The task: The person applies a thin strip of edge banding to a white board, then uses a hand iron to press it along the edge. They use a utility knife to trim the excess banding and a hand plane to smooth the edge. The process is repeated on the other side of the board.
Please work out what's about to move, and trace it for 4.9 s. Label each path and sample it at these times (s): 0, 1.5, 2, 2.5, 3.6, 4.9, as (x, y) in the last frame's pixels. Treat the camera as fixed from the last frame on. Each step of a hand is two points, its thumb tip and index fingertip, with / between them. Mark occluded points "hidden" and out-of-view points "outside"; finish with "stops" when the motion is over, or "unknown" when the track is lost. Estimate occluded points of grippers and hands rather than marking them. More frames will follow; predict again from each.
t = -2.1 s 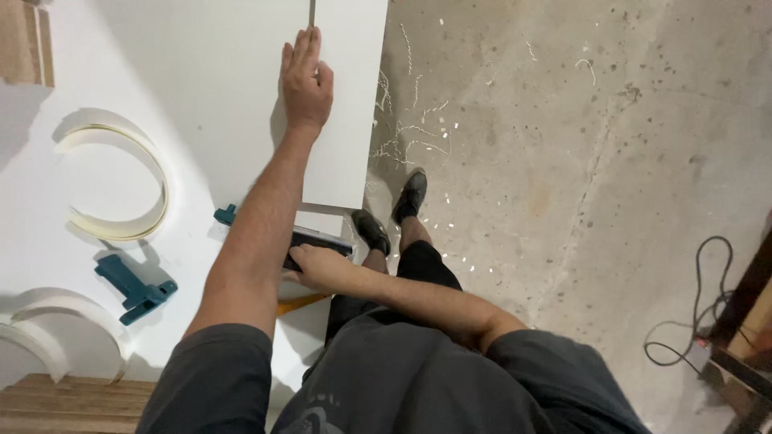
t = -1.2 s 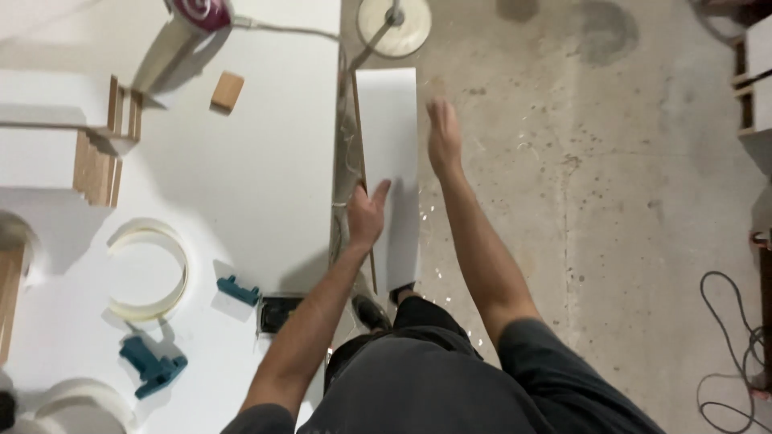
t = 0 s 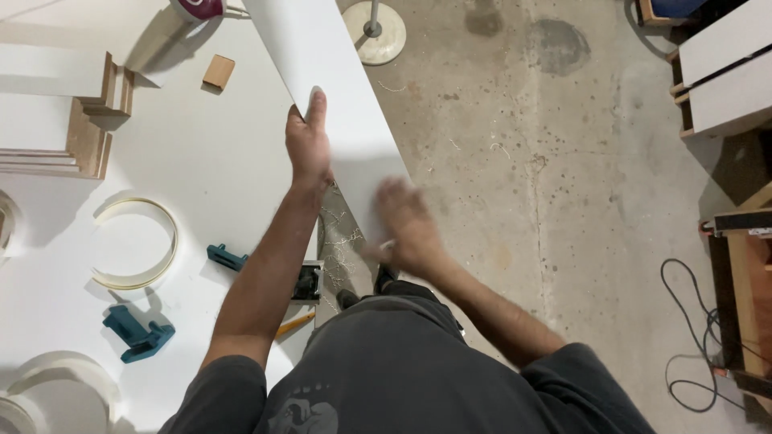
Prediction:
long white board: (334, 108) (345, 114) (319, 105) (403, 169) (321, 155) (312, 165)
small teal edge trimmer: (228, 258) (228, 258) (228, 258) (228, 258) (228, 258) (335, 240)
left hand: (318, 85)/(298, 99) (335, 103)/(329, 112) (314, 102)/(303, 108) (400, 182)/(396, 167) (309, 182)/(301, 165) (312, 155)/(293, 136)
right hand: (359, 246)/(377, 186) (368, 221)/(383, 176) (378, 271)/(379, 269) (410, 151)/(400, 152) (313, 155)/(321, 141) (337, 240)/(341, 229)

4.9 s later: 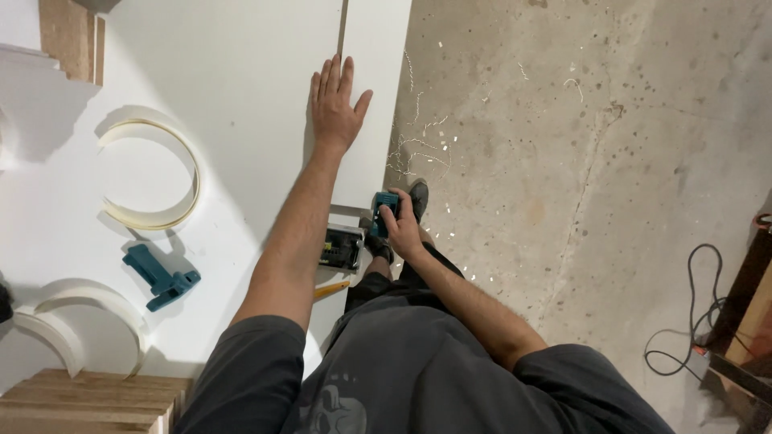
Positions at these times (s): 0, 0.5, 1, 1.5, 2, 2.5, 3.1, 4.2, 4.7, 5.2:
black hand sanding block: (335, 247) (335, 247) (335, 247) (335, 247) (335, 247) (361, 261) (413, 174) (404, 92) (411, 42) (401, 91)
small teal edge trimmer: (385, 213) (385, 196) (417, 5) (467, 47) (261, 211) (242, 205) stops
right hand: (384, 207)/(389, 192) (385, 187)/(392, 171) outside (465, 42)/(467, 25) (315, 240)/(316, 241) (371, 255)/(371, 243) (417, 180)/(419, 171) (424, 72)/(420, 90) (429, 28)/(420, 52) (423, 64)/(416, 82)

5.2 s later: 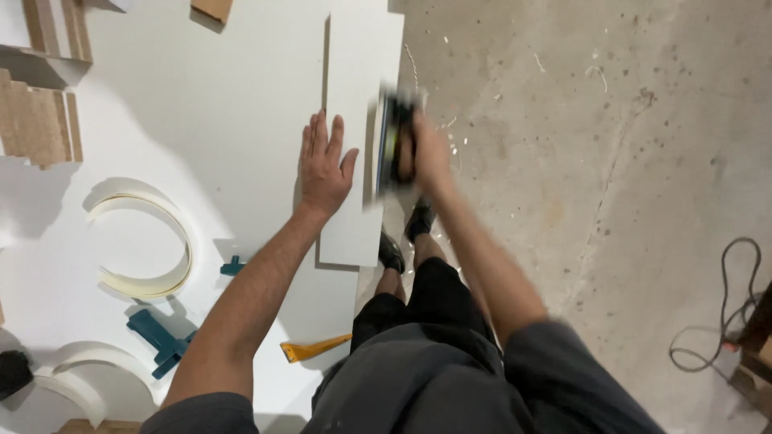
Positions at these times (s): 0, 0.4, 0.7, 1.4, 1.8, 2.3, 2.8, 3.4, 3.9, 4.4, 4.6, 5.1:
black hand sanding block: (397, 142) (398, 135) (397, 98) (385, 234) (385, 229) (390, 169) (401, 64) (389, 199) (321, 298) (319, 306) stops
orange razor scraper: (314, 348) (314, 348) (314, 348) (314, 348) (314, 348) (314, 348) (314, 348) (314, 348) (314, 348) (332, 361) (378, 306) (376, 300)
left hand: (358, 149)/(341, 118) (352, 148)/(339, 119) (351, 148)/(340, 120) (339, 141)/(336, 116) (339, 140)/(333, 116) (340, 140)/(336, 115) (341, 140)/(337, 115) (337, 140)/(333, 116) (337, 136)/(333, 114) (342, 135)/(339, 112) stops
right hand: (420, 114)/(413, 132) (413, 103)/(404, 151) (411, 71)/(409, 106) (393, 237)/(394, 217) (395, 207)/(393, 220) (399, 145)/(398, 169) (414, 35)/(423, 70) (402, 177)/(400, 197) (283, 349)/(288, 344) (336, 373)/(335, 350) (379, 295)/(374, 298) (377, 285)/(375, 292)

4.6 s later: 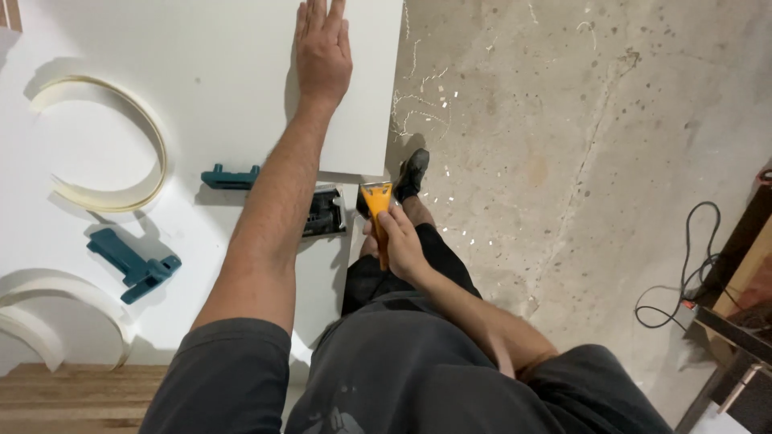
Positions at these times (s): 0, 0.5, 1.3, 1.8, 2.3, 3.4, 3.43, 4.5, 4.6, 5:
black hand sanding block: (317, 213) (317, 213) (317, 213) (317, 213) (317, 213) (317, 213) (317, 213) (321, 216) (322, 246) (441, 175)
orange razor scraper: (380, 221) (378, 214) (389, 128) (407, 8) outside (522, 175) (514, 181) (230, 179) stops
left hand: (343, 20)/outside (343, 21)/outside (343, 24)/outside (345, 28)/outside (347, 25)/outside (589, 114)/(561, 82) (579, 111)/(556, 88) (355, 1)/outside (360, 4)/outside (361, 4)/outside
right hand: (381, 211)/(375, 215) (378, 200)/(376, 209) (386, 114)/(383, 121) outside outside (527, 172)/(516, 164) (515, 181)/(509, 173) (303, 246)/(301, 235) (308, 250)/(308, 239) (463, 166)/(435, 162)

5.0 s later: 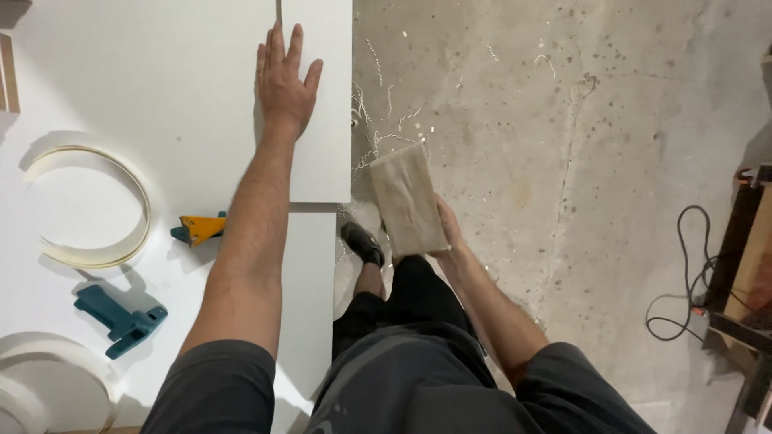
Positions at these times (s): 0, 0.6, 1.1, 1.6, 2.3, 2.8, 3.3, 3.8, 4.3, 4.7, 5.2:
black hand sanding block: (408, 201) (358, 176) (354, 189) (358, 185) (352, 33) (356, 70) (357, 69) (355, 9) outside (355, 147) (356, 107)
left hand: (318, 60)/(297, 25) (303, 62)/(285, 28) (299, 61)/(291, 30) (293, 61)/(289, 31) (291, 61)/(289, 33) (302, 73)/(297, 44) (300, 72)/(295, 41) (296, 72)/(296, 42) (291, 74)/(293, 46) stops
right hand: (428, 191)/(404, 190) (374, 155)/(361, 169) (367, 174)/(364, 192) (366, 171)/(365, 185) (364, 1)/(360, 22) (371, 45)/(365, 61) (366, 50)/(361, 72) outside/(358, 12) outside (368, 130)/(368, 146) (359, 91)/(364, 111)

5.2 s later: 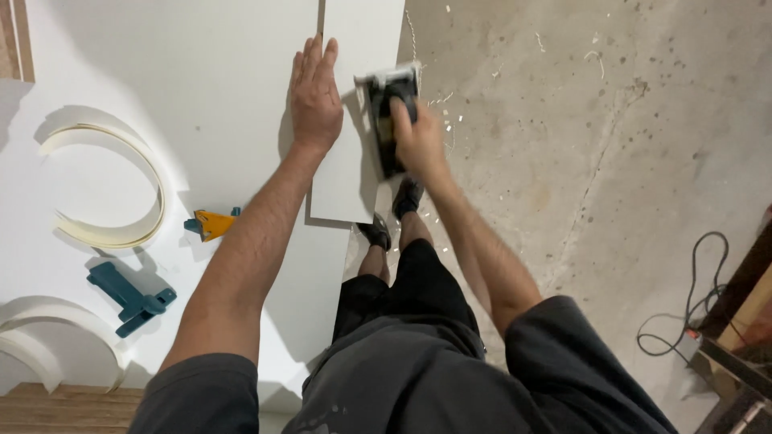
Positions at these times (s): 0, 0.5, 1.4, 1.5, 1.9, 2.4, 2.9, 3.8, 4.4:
black hand sanding block: (392, 122) (411, 1) (376, 250) (378, 230) outside (374, 265) (397, 121) (388, 100) hidden
left hand: (322, 74)/(332, 41) (324, 67)/(330, 37) (325, 69)/(332, 37) (327, 68)/(334, 36) (322, 69)/(330, 36) (320, 69)/(328, 38) (327, 75)/(333, 41) (319, 78)/(330, 47) (411, 141)/(353, 82)
right hand: (397, 103)/(399, 122) (425, 8)/(418, 13) (362, 262)/(376, 259) (364, 236)/(380, 234) outside (380, 259)/(375, 246) (406, 100)/(411, 101) (387, 93)/(391, 93) (303, 312)/(300, 295)

